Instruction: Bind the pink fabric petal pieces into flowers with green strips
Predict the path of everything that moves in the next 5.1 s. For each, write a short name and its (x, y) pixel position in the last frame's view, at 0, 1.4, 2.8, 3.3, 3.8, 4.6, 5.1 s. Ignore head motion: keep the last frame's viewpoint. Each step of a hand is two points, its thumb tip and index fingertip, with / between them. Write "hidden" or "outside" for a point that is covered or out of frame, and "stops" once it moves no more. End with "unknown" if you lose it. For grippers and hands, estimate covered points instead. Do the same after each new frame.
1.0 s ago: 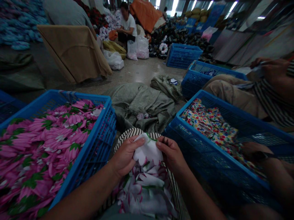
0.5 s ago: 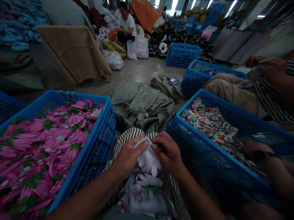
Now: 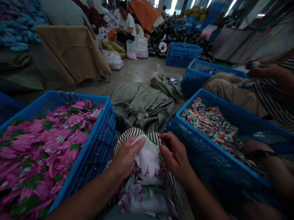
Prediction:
pink fabric flower with green base: (147, 155) (150, 155) (150, 146) (154, 148) (148, 161) (138, 153) (49, 128)
small pink-handled scissors: hidden hidden hidden (161, 166) hidden hidden (155, 148)
left hand: (147, 140)/(150, 141) (149, 143)/(150, 148) (148, 152)/(146, 135) (147, 138)/(152, 140) (134, 134)/(136, 149) (114, 132)/(118, 138) (64, 131)/(63, 119)
right hand: (160, 145)/(159, 139) (164, 142)/(157, 138) (159, 143)/(160, 150) (164, 136)/(164, 146) (149, 144)/(149, 145) (138, 132)/(140, 139) (147, 152)/(151, 157)

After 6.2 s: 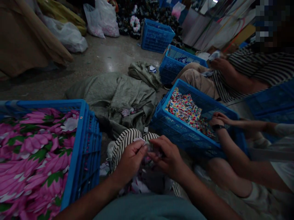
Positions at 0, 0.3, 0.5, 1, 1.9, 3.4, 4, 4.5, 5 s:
pink fabric flower with green base: (147, 150) (152, 155) (160, 157) (171, 154) (177, 158) (166, 167) (163, 157) (164, 148) (162, 147)
small pink-handled scissors: (162, 149) (163, 146) (169, 138) hidden hidden hidden hidden hidden hidden
left hand: (148, 146)/(151, 150) (152, 150)/(154, 158) (159, 148)/(162, 153) (169, 146)/(170, 147) (173, 150)/(173, 151) (170, 154)/(165, 155) (160, 153)/(163, 151) (153, 159)/(162, 164) (158, 159)/(163, 163)
right hand: (152, 156)/(148, 144) (154, 147)/(154, 149) (161, 138)/(162, 144) (178, 151)/(173, 147) (184, 136)/(173, 136) (175, 153)/(165, 156) (183, 145)/(169, 149) (173, 148)/(171, 149) (178, 154)/(172, 150)

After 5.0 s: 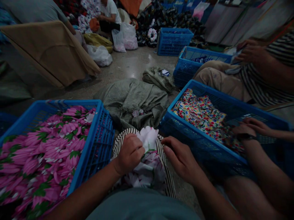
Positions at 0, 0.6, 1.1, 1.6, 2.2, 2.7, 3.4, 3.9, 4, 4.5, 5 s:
pink fabric flower with green base: (147, 139) (150, 145) (151, 146) (151, 149) (148, 145) (151, 146) (148, 147) (153, 151) (154, 151) (152, 147) (151, 141)
left hand: (142, 150)/(145, 153) (147, 155)/(149, 159) (145, 153)/(149, 157) (143, 150)/(148, 153) (144, 141)/(140, 140) (147, 138)/(144, 135) (144, 136)/(141, 135) (157, 154)/(153, 148) (157, 151)/(156, 152) (152, 140)/(151, 143) (153, 140)/(150, 139)
right hand: (163, 148)/(159, 145) (155, 156)/(159, 158) (156, 156)/(158, 159) (163, 154)/(163, 163) (165, 143)/(161, 144) (158, 147)/(156, 141) (158, 145)/(158, 145) (158, 145)/(158, 151) (157, 146)/(158, 151) (150, 147)/(153, 143) (153, 142)/(154, 143)

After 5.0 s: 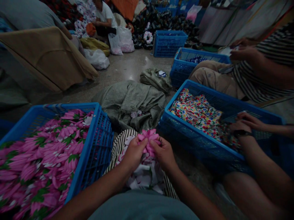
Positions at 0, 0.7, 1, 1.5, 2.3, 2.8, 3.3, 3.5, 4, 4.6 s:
pink fabric flower with green base: (148, 141) (142, 136) (134, 139) (111, 152) (47, 186) stops
pink fabric flower with green base: hidden hidden hidden hidden (148, 163) (145, 153) (141, 149) (143, 151) (145, 153) (148, 155)
small pink-handled scissors: hidden (153, 163) (147, 163) (162, 142) hidden hidden (165, 151) (164, 150) hidden hidden
left hand: (150, 139)/(148, 138) (132, 125)/(140, 128) (126, 126)/(133, 132) unknown
right hand: (150, 141)/(152, 142) (153, 140)/(151, 143) (144, 141)/(144, 147) (159, 138)/(160, 145) (154, 149)/(155, 154) (156, 148)/(157, 155) (169, 140)/(160, 147) (165, 141)/(157, 147) (159, 146)/(155, 139) (159, 144)/(154, 142)

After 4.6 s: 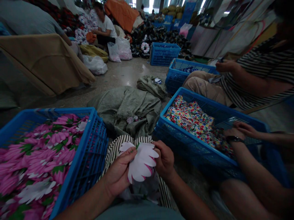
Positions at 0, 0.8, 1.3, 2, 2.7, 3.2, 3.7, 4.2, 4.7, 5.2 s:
pink fabric flower with green base: (142, 161) (142, 153) (136, 152) (133, 152) (90, 162) (70, 161) stops
pink fabric flower with green base: hidden hidden hidden hidden hidden (140, 175) (132, 159) (136, 171) (138, 170) (133, 169)
small pink-handled scissors: hidden hidden hidden (145, 170) (150, 142) (152, 146) (148, 158) (150, 153) (150, 155) (150, 156)
left hand: (139, 152)/(139, 148) (136, 145)/(137, 144) (136, 146)/(138, 147) (128, 142)/(132, 141) (92, 142)/(96, 144) (133, 182)/(142, 180) (126, 157)/(128, 165) (135, 155)/(136, 155) (136, 157)/(136, 157) (139, 158)/(138, 160)
right hand: (154, 150)/(149, 147) (144, 148)/(144, 147) (143, 150)/(144, 151) (139, 147)/(138, 147) (143, 141)/(143, 141) (147, 146)/(148, 148) (144, 162)/(142, 152) (142, 154)/(144, 160) (146, 158)/(140, 159) (145, 158)/(144, 162)

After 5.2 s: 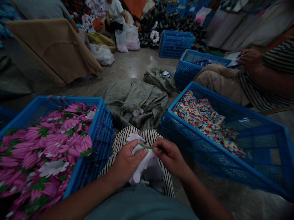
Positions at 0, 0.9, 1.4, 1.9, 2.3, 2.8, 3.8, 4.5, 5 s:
pink fabric flower with green base: (142, 159) (143, 164) (145, 166) (144, 163) (144, 153) (145, 152) (147, 163) (150, 158) (144, 155)
left hand: (150, 149)/(148, 151) (146, 147)/(147, 148) (148, 151)/(147, 152) (146, 146)/(146, 147) (142, 141)/(142, 137) (142, 142)/(142, 136) (147, 147)/(146, 150) (147, 147)/(149, 147) (142, 140)/(144, 150)
right hand: (155, 150)/(154, 154) (163, 144)/(156, 143) (156, 153)/(149, 150) (169, 137)/(157, 138) (160, 153)/(153, 151) (157, 153)/(153, 146) (157, 146)/(151, 154) (157, 148)/(157, 153) (149, 163)/(149, 146)

